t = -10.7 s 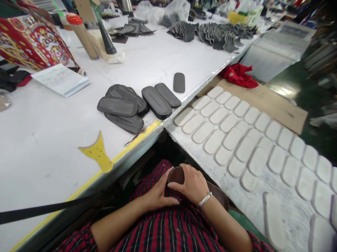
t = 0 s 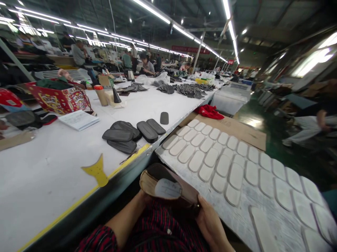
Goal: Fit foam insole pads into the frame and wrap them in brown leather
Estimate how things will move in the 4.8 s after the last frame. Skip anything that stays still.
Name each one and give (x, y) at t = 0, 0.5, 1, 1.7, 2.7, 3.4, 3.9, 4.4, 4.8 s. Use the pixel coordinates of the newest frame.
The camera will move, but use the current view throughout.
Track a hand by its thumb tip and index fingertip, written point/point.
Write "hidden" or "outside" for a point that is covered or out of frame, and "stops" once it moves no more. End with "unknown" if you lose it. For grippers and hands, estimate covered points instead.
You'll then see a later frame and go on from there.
brown leather sleeve: (171, 194) (173, 197) (176, 202) (173, 201) (179, 199) (180, 207) (180, 207) (180, 207) (178, 202)
left hand: (157, 173)/(162, 176) (156, 177)/(157, 179) (158, 181)/(160, 182) (158, 181)/(160, 182) (172, 181)/(173, 182) (171, 177)/(172, 169) unknown

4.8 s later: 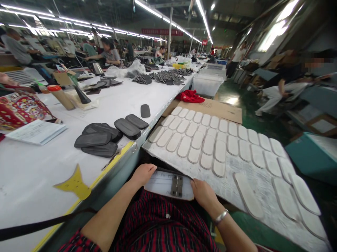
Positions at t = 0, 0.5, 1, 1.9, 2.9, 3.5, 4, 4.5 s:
left hand: (157, 168)/(157, 174) (155, 174)/(154, 178) (147, 182)/(144, 189) (148, 176)/(143, 184) (147, 178)/(144, 187) (149, 179)/(145, 188) (146, 178)/(144, 186) (145, 178)/(143, 186)
right hand: (192, 181)/(192, 187) (192, 181)/(192, 189) (193, 198)/(196, 204) (196, 193)/(195, 203) (196, 192)/(195, 201) (200, 181)/(193, 197) (195, 189)/(197, 196) unknown

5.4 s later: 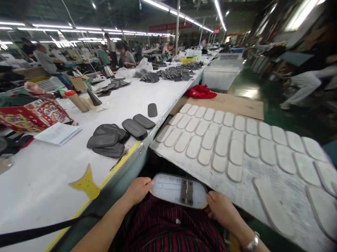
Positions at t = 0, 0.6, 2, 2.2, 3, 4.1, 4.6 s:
brown leather sleeve: (178, 197) (177, 198) (177, 199) (177, 199) (172, 203) (175, 198) (174, 197)
white oval foam pad: (273, 206) (273, 206) (271, 191) (244, 182) (178, 192) (177, 191) (175, 188)
left hand: (153, 182)/(146, 190) (158, 173)/(157, 179) (146, 173)/(144, 165) (136, 175)/(140, 172) (155, 198)/(153, 178) (193, 220)/(193, 186) (191, 216)/(200, 194)
right hand: (207, 194)/(207, 205) (202, 183)/(204, 193) (281, 206)/(279, 208) (268, 195)/(258, 184) (191, 187)/(190, 188) (192, 182)/(193, 187) (220, 190)/(219, 193)

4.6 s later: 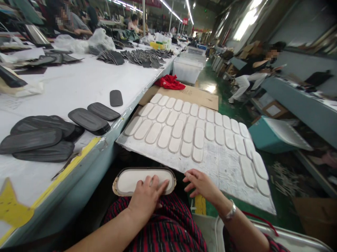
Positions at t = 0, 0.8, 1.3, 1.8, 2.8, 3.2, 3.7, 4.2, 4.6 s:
brown leather sleeve: (143, 190) (145, 191) (146, 191) (147, 193) (149, 194) (146, 192) (145, 193) (146, 194) (148, 194)
white oval foam pad: (144, 181) (145, 181) (139, 183) (139, 185) (147, 186) (142, 185) (137, 182) (140, 186) (145, 192)
left hand: (161, 204)/(169, 181) (164, 208)/(169, 180) (158, 210)/(157, 179) (118, 181)/(115, 183) (160, 179)/(164, 176) (132, 180)/(142, 163) (128, 183)/(136, 172) (128, 181)/(136, 172) (152, 188)/(156, 176)
right hand: (185, 173)/(185, 176) (176, 180)/(176, 184) (169, 180)/(175, 184) (171, 180)/(176, 185) (168, 178)/(166, 179) (160, 166)/(156, 168) (136, 170)/(131, 170) (153, 169)/(148, 173) (152, 170)/(149, 170)

